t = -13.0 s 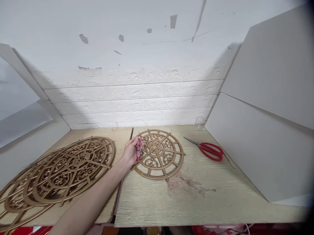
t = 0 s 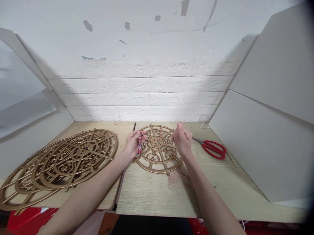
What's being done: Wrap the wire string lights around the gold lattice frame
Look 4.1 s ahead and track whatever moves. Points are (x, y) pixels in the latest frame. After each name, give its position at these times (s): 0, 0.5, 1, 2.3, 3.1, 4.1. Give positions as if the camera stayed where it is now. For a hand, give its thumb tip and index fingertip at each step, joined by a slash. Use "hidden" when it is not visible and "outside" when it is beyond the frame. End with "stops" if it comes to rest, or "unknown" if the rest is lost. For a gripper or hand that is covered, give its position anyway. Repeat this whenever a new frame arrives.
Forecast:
right hand: (178, 124)/(177, 142) (177, 183)/(167, 173) (177, 188)/(185, 163) (167, 144)/(156, 142) (181, 132)/(179, 127) (200, 127)/(202, 123)

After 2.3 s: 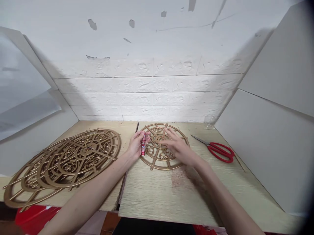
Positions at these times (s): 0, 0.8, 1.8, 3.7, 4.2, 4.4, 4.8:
right hand: (170, 145)/(159, 143) (186, 133)/(184, 128) (206, 128)/(208, 124) unknown

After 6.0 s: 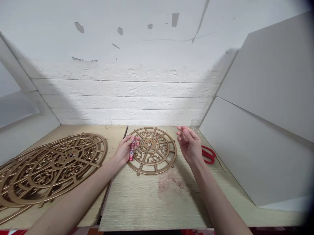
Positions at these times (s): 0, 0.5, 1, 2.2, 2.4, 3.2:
right hand: (183, 129)/(182, 127) (187, 129)/(186, 127) (190, 128)/(190, 127) (136, 162)/(137, 167) (136, 161)/(138, 167) (136, 162)/(138, 164)

